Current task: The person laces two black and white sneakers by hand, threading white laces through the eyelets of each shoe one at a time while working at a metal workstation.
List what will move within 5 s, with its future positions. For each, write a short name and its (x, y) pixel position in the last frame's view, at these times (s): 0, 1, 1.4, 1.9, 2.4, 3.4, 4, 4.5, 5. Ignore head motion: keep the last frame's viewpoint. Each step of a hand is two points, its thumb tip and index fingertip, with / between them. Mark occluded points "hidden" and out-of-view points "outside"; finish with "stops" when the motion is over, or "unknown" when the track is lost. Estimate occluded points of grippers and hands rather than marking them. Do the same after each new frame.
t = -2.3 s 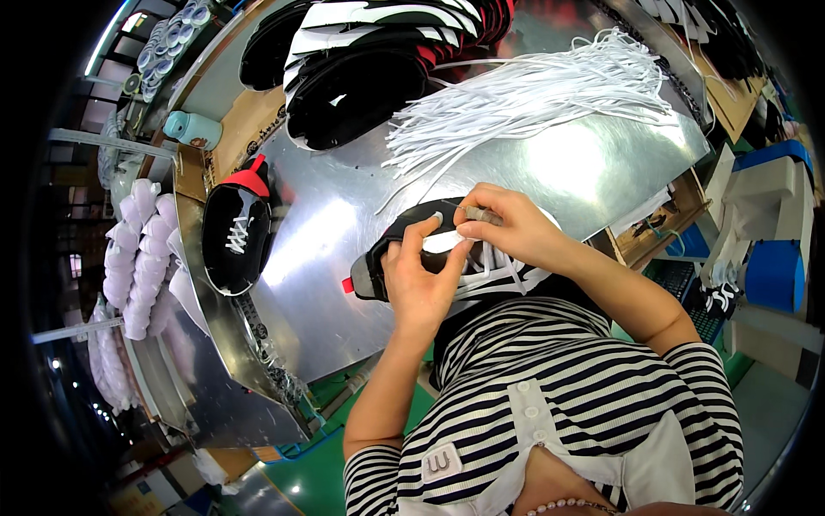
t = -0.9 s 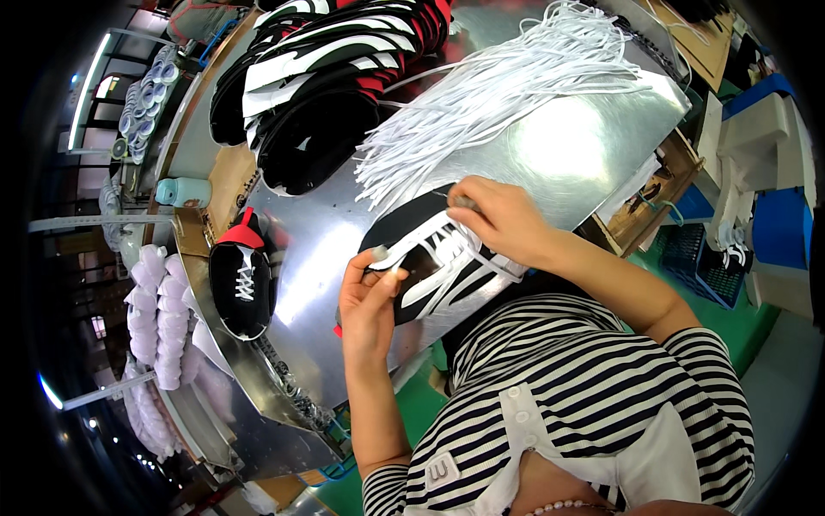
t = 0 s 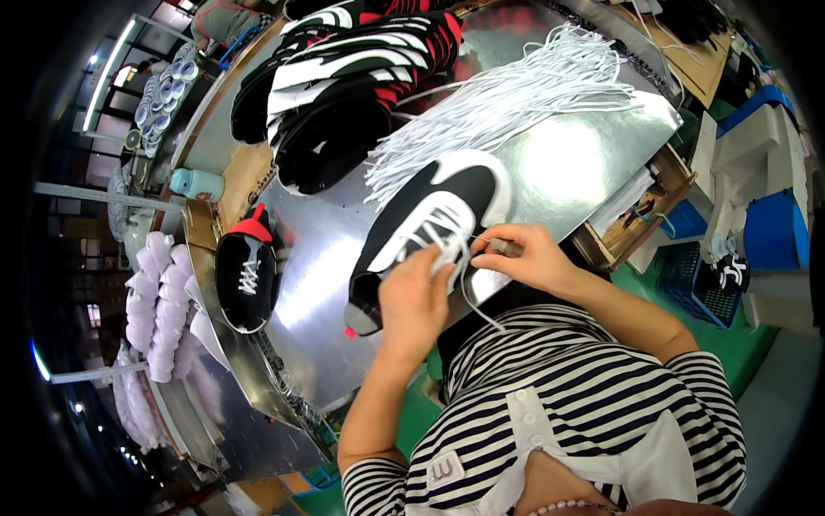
black and white sneaker upper with red heel tab: (429, 239) (424, 211) (427, 231) (429, 231) (434, 232) (444, 229) (444, 232) (439, 246) (440, 244)
white shoelace: (447, 241) (448, 218) (454, 226) (453, 225) (456, 223) (467, 224) (468, 221) (469, 233) (459, 252)
small metal lacing hook tool: (504, 246) (490, 251) (489, 216) (481, 227) (486, 227) (500, 248) hidden hidden (470, 223)
left hand: (449, 265)/(438, 250) (433, 246)/(434, 229) (441, 254)/(440, 241) (440, 256)/(440, 240) (454, 249)/(440, 240) (464, 238)/(445, 243) (455, 248)/(447, 235) (458, 263)/(452, 256) (458, 273)/(457, 268)
right hand: (478, 268)/(479, 260) (467, 276)/(471, 273) (470, 230)/(467, 224) (470, 229)/(464, 216) (475, 235)/(472, 221) (495, 254)/(499, 243) (495, 249)/(497, 241) (528, 253)/(519, 230) (484, 252)/(467, 238)

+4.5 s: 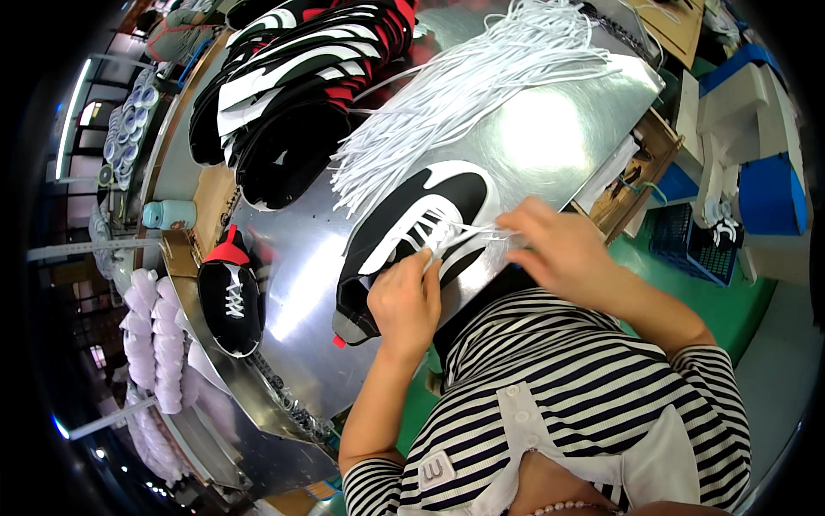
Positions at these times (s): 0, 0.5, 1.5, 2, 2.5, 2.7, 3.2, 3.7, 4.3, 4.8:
black and white sneaker upper with red heel tab: (415, 248) (417, 246) (419, 256) (413, 262) (416, 258) (417, 257) (419, 261) (425, 264) (422, 238) (415, 234)
white shoelace: (445, 232) (438, 251) (445, 247) (448, 252) (445, 251) (446, 253) (438, 251) (434, 245) (417, 249) (422, 232)
small metal lacing hook tool: hidden (446, 217) (492, 195) (431, 208) (454, 220) (454, 214) (456, 201) (457, 188) (458, 234) (458, 273)
left hand: (439, 263)/(430, 257) (439, 274)/(438, 270) (412, 248)/(387, 220) (427, 245)/(399, 232) (425, 250)/(396, 235) (422, 253)/(395, 234) (409, 258)/(381, 233) (418, 270)/(390, 237) (387, 229)/(389, 217) (394, 241)/(378, 222)
right hand: (511, 246)/(498, 223) (465, 247)/(445, 234) (469, 240)/(460, 228) (422, 227)/(419, 222) (447, 234)/(450, 224) (446, 238)/(446, 227) (443, 221)/(436, 208) (437, 214)/(431, 198) (437, 345)/(439, 345) (450, 287)/(435, 275)

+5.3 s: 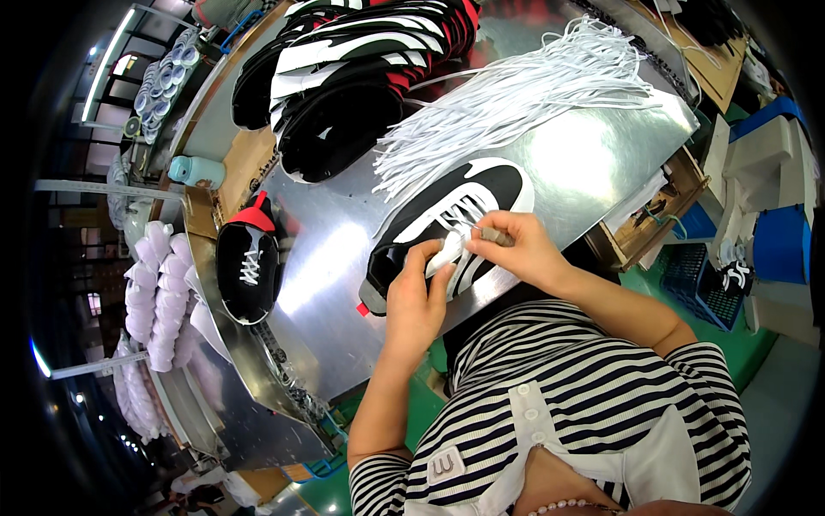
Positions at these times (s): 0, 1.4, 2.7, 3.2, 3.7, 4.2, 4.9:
black and white sneaker upper with red heel tab: (449, 233) (456, 242) (458, 251) (466, 238) (444, 260) (417, 279) (430, 299)
white shoelace: (460, 222) (469, 230) (469, 241) (486, 260) (473, 262) (465, 267) hidden
small metal lacing hook tool: (491, 235) (508, 219) (499, 177) (525, 184) (540, 182) (482, 266) hidden
left hand: (453, 268)/(438, 251) (459, 275)/(447, 271) (445, 294)/(434, 280) (422, 272)/(395, 246) (429, 272)/(426, 238) (450, 270)/(436, 241) (466, 264)/(465, 232)
right hand: (468, 250)/(472, 245) (490, 224)/(502, 223) (484, 185)/(488, 185) (507, 197)/(489, 189) (513, 196)/(534, 187) (477, 273)/(475, 260) (510, 244)/(510, 235)

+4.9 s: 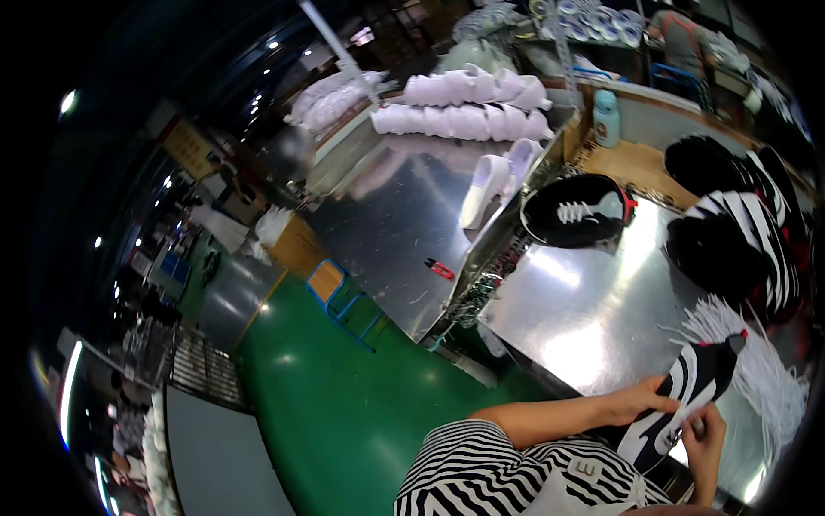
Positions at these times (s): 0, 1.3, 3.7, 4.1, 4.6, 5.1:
black and white sneaker upper with red heel tab: (681, 400) (606, 202) stops
black and white sneaker upper with red heel tab: hidden hidden (659, 373) (655, 342) (671, 351) (673, 352)
white shoelace: hidden hidden hidden (685, 393) (698, 404) (721, 400)
small metal lacing hook tool: hidden (716, 411) hidden hidden (689, 393) (706, 391)
nested stack of black, white and red sneaker uppers: (732, 252) (741, 254) (682, 247) stops
left hand: (675, 406)/(686, 393) (714, 268)/(738, 233) (656, 369)/(662, 350) (678, 336)/(681, 350) (683, 356)/(683, 367) (683, 361)/(681, 373)
right hand: (686, 427)/(693, 423) (706, 401)/(709, 398) (679, 387)/(673, 392) (688, 369)/(681, 372) (680, 383)/(677, 388) (701, 388)/(704, 382)

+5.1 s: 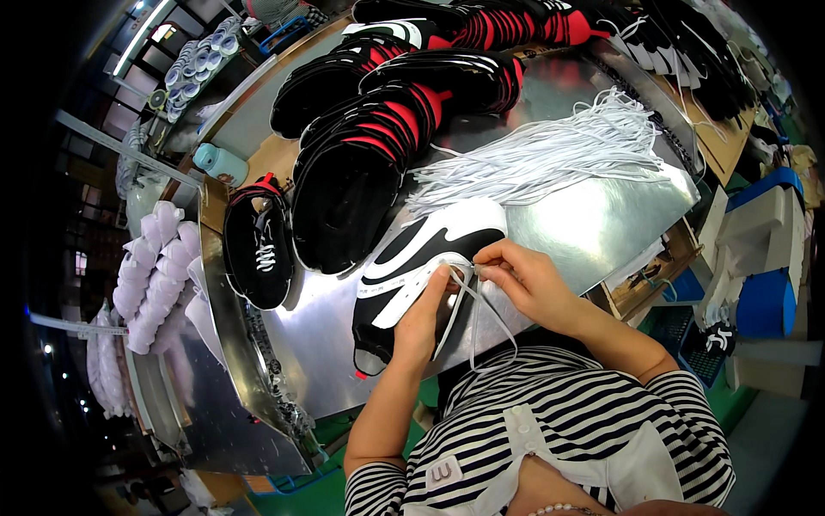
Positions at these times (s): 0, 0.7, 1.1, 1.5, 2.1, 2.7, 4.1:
black and white sneaker upper with red heel tab: (425, 276) (411, 302) (430, 277) (420, 278) (353, 205) (451, 275) (464, 275)
white shoelace: (486, 310) (507, 350) (487, 321) (487, 321) (443, 267) (524, 267) (513, 263)
small metal lacing hook tool: (492, 266) (506, 235) (512, 220) (518, 206) (567, 348) (504, 244) hidden
left hand: (442, 270)/(457, 273) (450, 293)/(452, 273) (453, 278)/(458, 270) (443, 308)/(437, 288) (367, 260)/(356, 241) (463, 300)/(459, 285) (476, 297)/(483, 285)
right hand: (484, 271)/(482, 262) (454, 279)/(458, 266) (493, 249)/(495, 215) (492, 218)/(498, 209) (555, 362)/(558, 352) (483, 257)/(478, 255) (502, 301)/(509, 287)

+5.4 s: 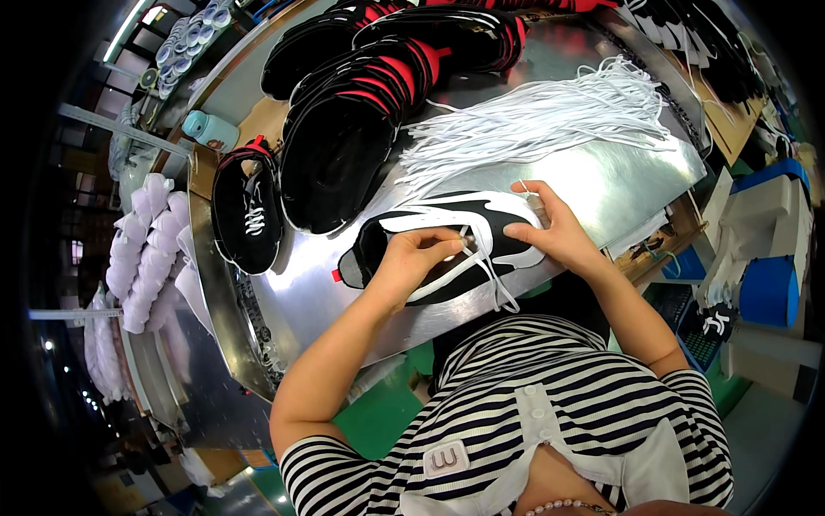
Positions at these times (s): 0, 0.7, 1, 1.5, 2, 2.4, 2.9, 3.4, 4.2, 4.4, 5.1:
black and white sneaker upper with red heel tab: (445, 246) (461, 236) (460, 217) (456, 216) (454, 214) (473, 206) (458, 210) (464, 224) (462, 221) (463, 226) (454, 248)
white shoelace: (483, 264) (358, 236) (461, 206) (466, 211) (467, 207) (514, 219) (483, 205) (486, 207) (493, 217) (493, 221) (485, 233)
small metal lacing hook tool: (538, 206) (555, 194) (539, 204) (516, 220) (507, 211) (574, 176) (502, 190) (497, 204) hidden hidden hidden
left hand: (457, 244)/(459, 246) (238, 267)/(236, 266) (421, 223)/(420, 223) (431, 224)/(431, 223) (430, 227)/(429, 227) (480, 235)/(481, 231) (441, 228)/(430, 220) (457, 188)/(474, 221) (472, 218)/(474, 227) (476, 227)/(477, 237) (464, 240)/(457, 231)
right hand: (508, 225)/(514, 197) (531, 206)/(534, 190) (529, 188)/(546, 171) (495, 224)/(505, 220) (491, 217)/(494, 217) (555, 176)/(546, 172) (483, 199)/(481, 192) (481, 210)/(491, 184) (504, 220)/(510, 213) (501, 226)/(506, 220) (483, 209)/(484, 205)

